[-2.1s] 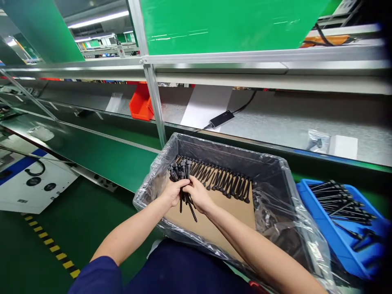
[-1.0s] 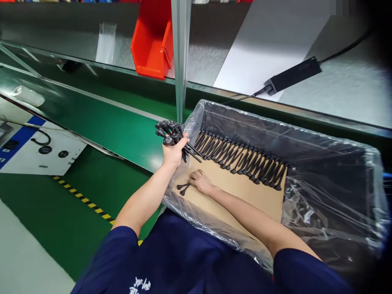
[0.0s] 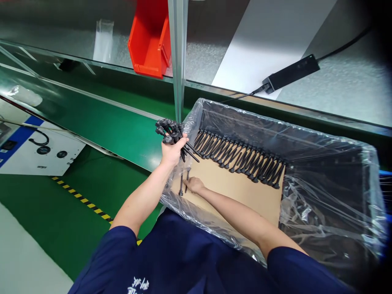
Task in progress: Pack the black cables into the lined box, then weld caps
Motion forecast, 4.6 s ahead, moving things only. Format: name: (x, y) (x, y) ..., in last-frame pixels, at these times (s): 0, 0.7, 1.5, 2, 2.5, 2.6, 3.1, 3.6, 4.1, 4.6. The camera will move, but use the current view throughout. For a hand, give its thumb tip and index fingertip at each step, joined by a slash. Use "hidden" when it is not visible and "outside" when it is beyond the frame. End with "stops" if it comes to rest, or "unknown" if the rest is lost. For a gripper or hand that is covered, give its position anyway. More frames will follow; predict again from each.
bundle of black cables: (175, 137) (177, 138) (179, 137) (178, 138) (188, 146) (190, 147) (187, 144) (186, 141) (185, 141) (191, 147)
black cable: (181, 185) (175, 181) (174, 181) (174, 181) (174, 181) (174, 181) (174, 181) hidden hidden hidden
black cable: hidden hidden hidden hidden (198, 166) (202, 166) (189, 178) (181, 178) (175, 182) hidden
left hand: (188, 138)/(183, 135) (190, 139)/(184, 134) (193, 141)/(187, 136) (191, 141)/(184, 139) (201, 149)/(198, 146) (203, 152)/(200, 147) (199, 149)/(193, 145) (199, 146)/(192, 142) (198, 147)/(193, 143) (200, 153)/(198, 149)
right hand: (184, 180)/(189, 185) (175, 175)/(176, 180) (176, 173)/(177, 178) (177, 178)/(181, 181) (199, 151)/(196, 148) (199, 152)/(197, 153) (190, 169)/(192, 171) (185, 181)/(183, 180) (177, 185)/(176, 185) (198, 157)/(198, 153)

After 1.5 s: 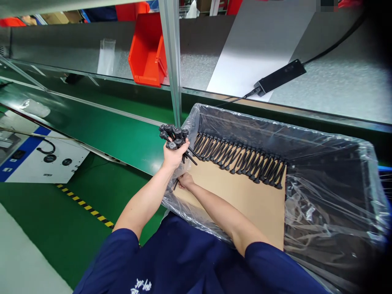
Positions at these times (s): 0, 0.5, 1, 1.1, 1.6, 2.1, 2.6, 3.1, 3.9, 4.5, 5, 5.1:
bundle of black cables: (177, 140) (176, 141) (186, 148) (188, 149) (185, 146) (184, 144) (183, 144) (189, 149) (187, 148) (187, 149) stops
black cable: hidden hidden (197, 167) (200, 167) (190, 181) (182, 181) (177, 185) hidden hidden hidden hidden hidden
black cable: hidden hidden hidden hidden hidden hidden hidden (196, 165) (179, 184) hidden hidden hidden
black cable: hidden hidden hidden hidden hidden hidden hidden hidden hidden (203, 167) (179, 188) (179, 187)
left hand: (190, 143)/(184, 139) (189, 144)/(182, 142) (198, 151)/(195, 148) (200, 154)/(197, 150) (197, 151)/(191, 147) (196, 148)/(190, 145) (196, 149)/(191, 146) (198, 155)/(196, 151) (198, 154)/(195, 151) (198, 155)/(197, 153) (198, 155)/(195, 151) (199, 154)/(194, 151)
right hand: (177, 176)/(178, 181) (178, 181)/(182, 184) (197, 153)/(194, 151) (197, 154)/(195, 155) (191, 171)/(193, 174) (186, 184)/(184, 183) (179, 188)/(177, 189) (196, 159)/(196, 155) (180, 176)/(185, 176) (207, 157)/(204, 159) (182, 187)/(181, 189) (182, 186)/(179, 187)

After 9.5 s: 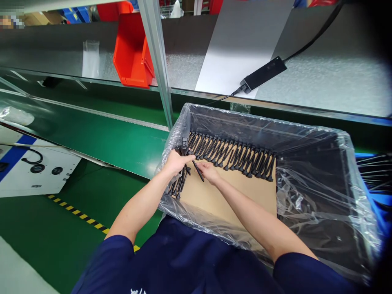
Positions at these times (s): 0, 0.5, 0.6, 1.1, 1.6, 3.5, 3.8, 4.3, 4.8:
black cable: (198, 170) (199, 174) (194, 188) (183, 191) hidden hidden hidden hidden hidden
black cable: hidden hidden hidden hidden hidden (202, 171) (191, 189) stops
left hand: (196, 157)/(192, 151) (196, 156)/(190, 153) (198, 159)/(192, 154) (197, 160)/(190, 155) (203, 166)/(196, 163) unknown
right hand: (194, 163)/(195, 169) (199, 177)/(199, 178) (198, 185)/(197, 187) (187, 191)/(185, 192) (199, 164)/(197, 165) (199, 173)/(199, 175) (191, 193)/(190, 194) (198, 167)/(194, 168) (199, 167)/(203, 170)

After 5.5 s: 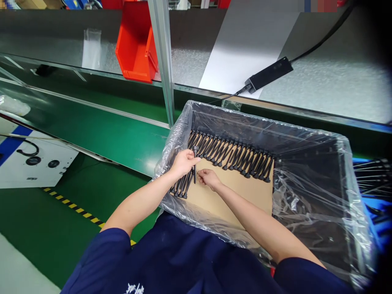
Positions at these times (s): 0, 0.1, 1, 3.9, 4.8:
black cable: hidden (199, 172) (196, 193) hidden hidden
left hand: (203, 160)/(196, 158) (203, 161)/(197, 160) (200, 159)/(198, 157) (211, 208)/(205, 204) (266, 202)/(254, 191)
right hand: (196, 172)/(198, 175) (198, 166)/(197, 171) (196, 191)/(196, 194) unknown

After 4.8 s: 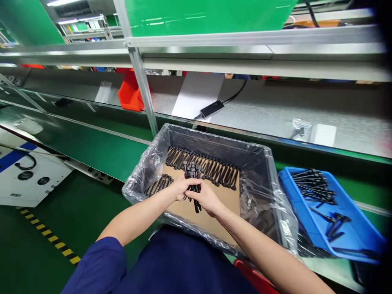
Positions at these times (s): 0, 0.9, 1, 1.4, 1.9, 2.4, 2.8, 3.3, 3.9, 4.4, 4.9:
bundle of black cables: (194, 184) (162, 156) (164, 157) (165, 158) (169, 162) (166, 158) (167, 157) (170, 162) (167, 160) (167, 158) (173, 162)
black cable: hidden (178, 192) (174, 195) (168, 194) hidden hidden hidden hidden hidden hidden hidden
black cable: hidden hidden hidden hidden (173, 172) (180, 202) (172, 199) hidden hidden hidden hidden
black cable: hidden hidden hidden hidden hidden hidden hidden hidden (190, 168) (175, 195) (168, 187)
left hand: (201, 181)/(198, 178) (168, 154)/(164, 154) (170, 155)/(166, 155) (173, 158)/(169, 158) (176, 164)/(173, 163) (171, 160)/(169, 157) (171, 161)/(171, 156) (174, 165)/(175, 161) (174, 162)/(171, 160) (174, 159)/(170, 159) (179, 170)/(176, 167)
right hand: (187, 190)/(186, 182) (175, 190)/(179, 188) (172, 192)/(176, 189) (168, 190)/(173, 189) (172, 165)/(175, 166) (182, 198)/(182, 201) (177, 196)/(176, 197) (180, 171)/(179, 173) (192, 162)/(193, 166) (172, 192)/(178, 190) (178, 165)/(178, 170)

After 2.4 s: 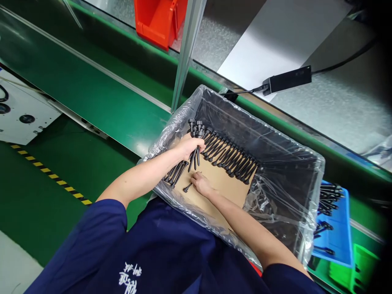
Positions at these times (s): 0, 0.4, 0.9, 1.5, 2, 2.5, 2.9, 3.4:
bundle of black cables: (196, 140) (197, 140) (201, 148) (195, 143) (195, 140) (204, 149) (195, 141) (196, 147)
black cable: (190, 185) (182, 180) hidden hidden hidden hidden hidden hidden
black cable: hidden hidden hidden (220, 158) (186, 176) (189, 176) (189, 176) hidden
black cable: hidden hidden hidden hidden hidden hidden (211, 160) (184, 181)
left hand: (202, 146)/(200, 140) (203, 147)/(203, 140) (206, 155)/(208, 148) (204, 148)/(201, 144) (206, 144)/(199, 142) (210, 161)/(206, 156) (204, 150)/(202, 146) (202, 149)/(200, 146)
right hand: (194, 181)/(192, 184) (189, 179)/(186, 178) (207, 159)/(202, 159) (224, 151)/(222, 155) (183, 173)/(191, 172) (209, 154)/(204, 158) (212, 156)/(213, 159) (186, 183)/(184, 184)

